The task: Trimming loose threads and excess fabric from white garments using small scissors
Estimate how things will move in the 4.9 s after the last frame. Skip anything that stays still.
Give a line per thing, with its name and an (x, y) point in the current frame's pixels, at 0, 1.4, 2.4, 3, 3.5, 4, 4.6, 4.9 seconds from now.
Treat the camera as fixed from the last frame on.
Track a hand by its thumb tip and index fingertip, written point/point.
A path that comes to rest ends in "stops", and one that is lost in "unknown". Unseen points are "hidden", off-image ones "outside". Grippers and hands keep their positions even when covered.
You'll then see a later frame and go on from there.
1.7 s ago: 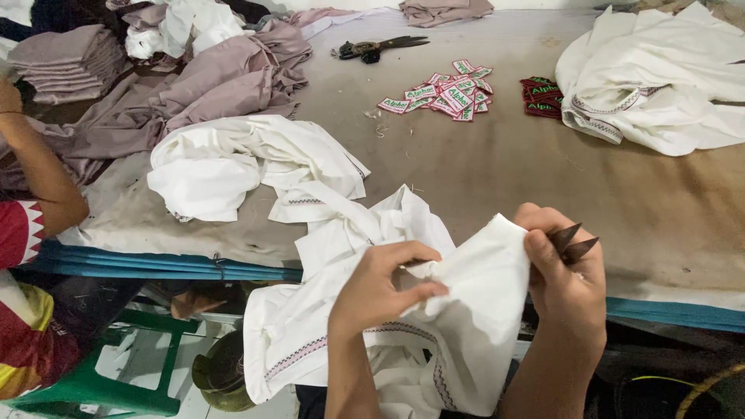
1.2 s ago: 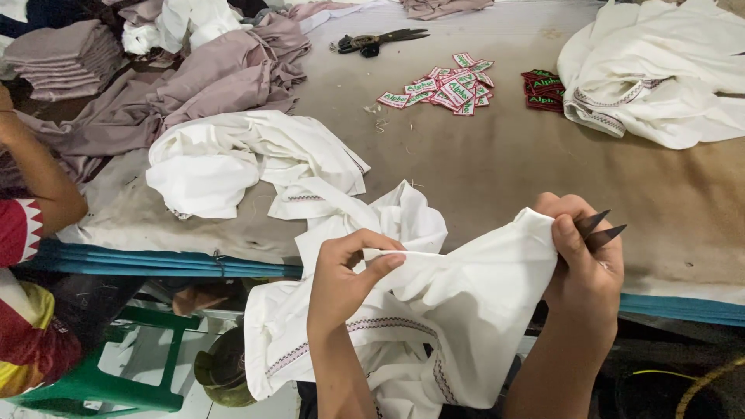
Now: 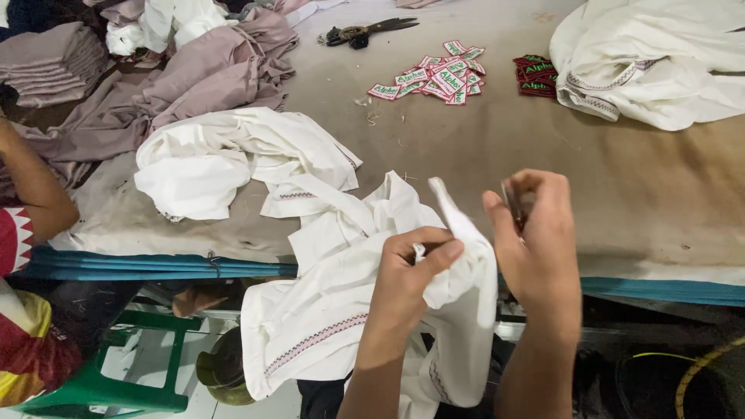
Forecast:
white garment with zigzag trim: (361, 297) (353, 292) (347, 291) (346, 294) (351, 292) (348, 293) (346, 296) (341, 297)
small dark thread snips: (513, 207) (461, 240) (456, 242) (447, 244) (466, 237) (443, 253) (449, 261) (462, 250)
left hand: (461, 243)/(460, 244) (438, 232)/(435, 241) (427, 228)/(427, 235) (418, 232)/(421, 231) (415, 232)/(415, 226) (391, 249)/(404, 239) (397, 234)/(401, 233) (393, 231)/(396, 243)
right hand: (493, 196)/(512, 183) (455, 249)/(465, 245) (450, 255)/(453, 246) (446, 257)/(451, 256) (463, 245)/(459, 244) (428, 270)/(439, 258) (438, 275)/(448, 260) (453, 266)/(467, 250)

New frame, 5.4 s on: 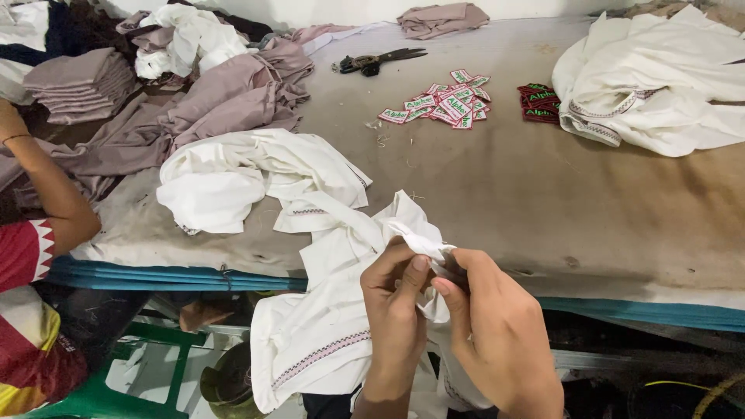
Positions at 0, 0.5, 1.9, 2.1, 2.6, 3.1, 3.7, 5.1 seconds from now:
white garment with zigzag trim: (353, 311) (353, 311) (363, 311) (366, 313) (353, 314) (413, 313) (356, 315) (397, 326)
small dark thread snips: (451, 270) (448, 264) (465, 263) (464, 265) (503, 280) (615, 239) (494, 262) (459, 254)
left hand: (426, 256)/(434, 258) (435, 262)/(439, 259) (446, 260)/(447, 259) (442, 258)/(440, 250) (434, 266)/(428, 263) (440, 259)/(436, 259) (443, 257)/(454, 259) (407, 247)/(408, 245)
right hand: (446, 282)/(452, 264) (454, 278)/(453, 272) (466, 271)/(469, 274) (454, 277)/(467, 260) (449, 281)/(465, 231) (563, 220)/(578, 219) (455, 266)/(450, 258) (428, 261)/(425, 245)

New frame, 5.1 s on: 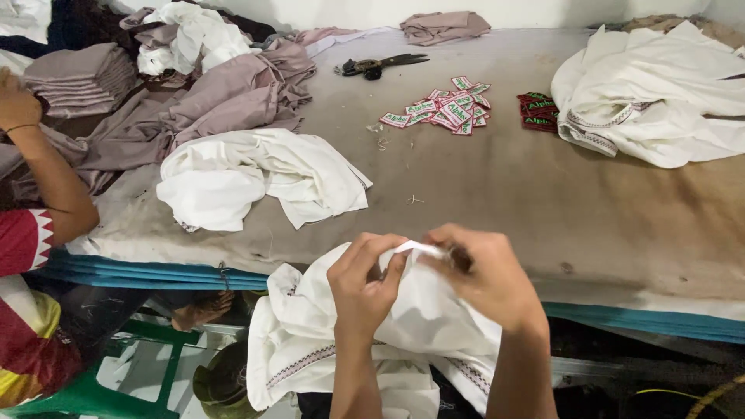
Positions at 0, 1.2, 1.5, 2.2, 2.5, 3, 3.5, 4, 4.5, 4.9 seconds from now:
white garment with zigzag trim: (396, 326) (396, 331) (394, 329) (411, 314) (416, 311) (405, 318) stops
small dark thread snips: (458, 257) (459, 258) (473, 247) (537, 235) (575, 235) (573, 234) (570, 226) (580, 233) (590, 229) (589, 231)
left hand: (408, 249)/(408, 246) (402, 256)/(403, 276) (405, 263)/(407, 284) (435, 334)/(410, 284) (411, 273)/(419, 255) (384, 291)/(415, 241) (370, 257)/(383, 254) (355, 259)/(359, 246) (360, 263)/(355, 277) (312, 252)/(322, 257)
right hand: (427, 263)/(425, 248) (421, 263)/(412, 252) (443, 245)/(425, 245) (497, 211)/(498, 219) (532, 203)/(534, 215) (532, 205)/(534, 216) (535, 196)/(537, 206) (546, 201)/(549, 206) (559, 197)/(560, 205) (556, 199)/(559, 206)

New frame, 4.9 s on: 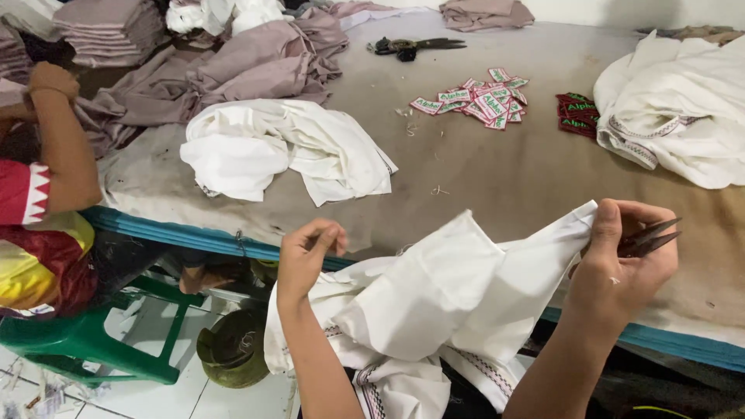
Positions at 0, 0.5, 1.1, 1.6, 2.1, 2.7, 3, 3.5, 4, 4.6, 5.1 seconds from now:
white garment with zigzag trim: (428, 312) (424, 312) (438, 296) (423, 305) (408, 299) (405, 296) (407, 296) (410, 307) (411, 317) (413, 306) (413, 304)
small dark thread snips: (643, 241) (645, 245) (633, 247) (537, 210) (503, 244) (456, 243) (461, 245) (474, 256) (469, 252) (482, 277) (556, 285)
left hand: (337, 228)/(346, 235) (428, 257)/(431, 250) (428, 224)/(416, 229) (460, 253)/(454, 267) (423, 218)/(428, 234) (418, 217)/(422, 236) (420, 217)/(412, 246) (441, 238)/(441, 246) (451, 248)/(446, 254) (435, 227)/(432, 224) (426, 221)/(431, 224)
right hand: (610, 203)/(611, 211) (611, 203)/(608, 217) (593, 206)/(594, 218) (519, 182)/(516, 181) (490, 248)/(501, 237) (459, 247)/(458, 245) (467, 245)/(461, 250) (470, 263)/(469, 261) (472, 260)/(474, 270) (445, 240)/(454, 241) (530, 236)/(532, 248)

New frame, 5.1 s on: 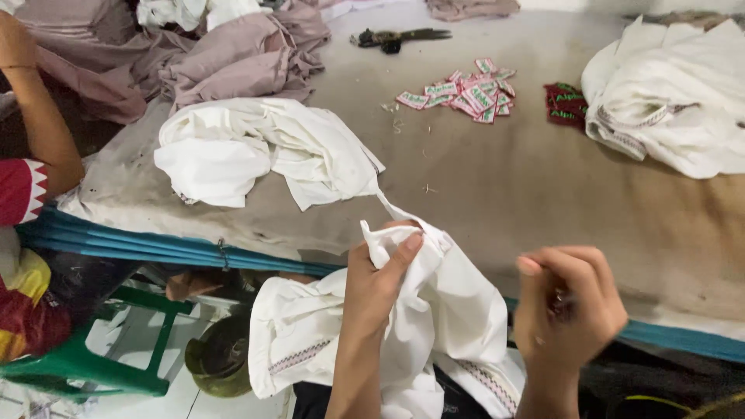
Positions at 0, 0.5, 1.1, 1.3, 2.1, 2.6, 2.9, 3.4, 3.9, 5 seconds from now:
white garment with zigzag trim: (407, 324) (403, 347) (428, 349) (432, 345) (431, 358) (431, 362) (430, 357) (420, 364) stops
small dark thread snips: (560, 303) (536, 297) (531, 295) (533, 294) (521, 315) (504, 280) (487, 273) (480, 274) (478, 276) (482, 282)
left hand: (419, 234)/(423, 235) (464, 276)/(480, 267) (463, 285)/(465, 261) (463, 276)/(461, 275) (474, 278)/(473, 277) (473, 273)/(472, 276) (468, 271)/(469, 272) (461, 273)/(464, 277) (464, 278)/(463, 280) (459, 282)/(463, 280)
right hand: (530, 250)/(532, 262) (490, 266)/(490, 248) (471, 275)/(483, 271) (469, 275)/(485, 277) (493, 263)/(499, 272) (486, 293)/(500, 269) (481, 284)/(481, 283) (482, 286)/(469, 294) (484, 287)/(473, 299) (481, 291)/(477, 293)

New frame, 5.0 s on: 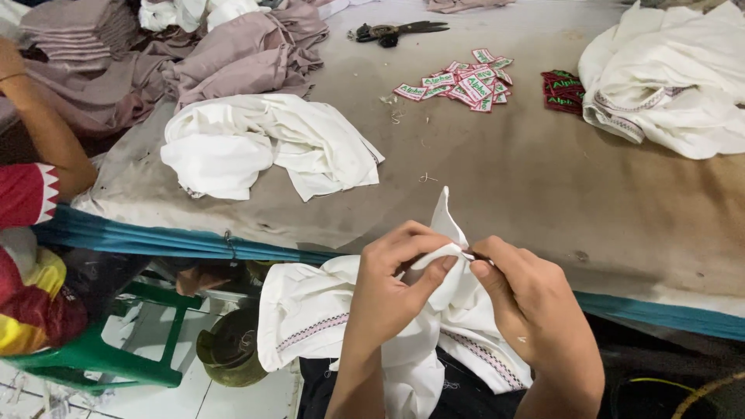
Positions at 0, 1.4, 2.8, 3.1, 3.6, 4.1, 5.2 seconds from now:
white garment with zigzag trim: (413, 332) (404, 300) (427, 298) (424, 288) (421, 304) (419, 299) (399, 318)
small dark thread snips: (478, 257) (545, 231) (601, 210) (595, 216) (536, 212) (490, 207) (454, 269)
left hand: (454, 254)/(459, 253) (344, 225)/(346, 228) (457, 247)/(452, 243) (418, 229)/(424, 235) (417, 234)/(442, 239) (416, 219)/(425, 232) (418, 235)/(426, 252)
right hand: (477, 265)/(474, 269) (497, 235)/(506, 221) (566, 178)/(557, 192) (559, 184)/(549, 200) (510, 181)/(511, 201) (465, 194)/(483, 201) (448, 286)/(458, 266)

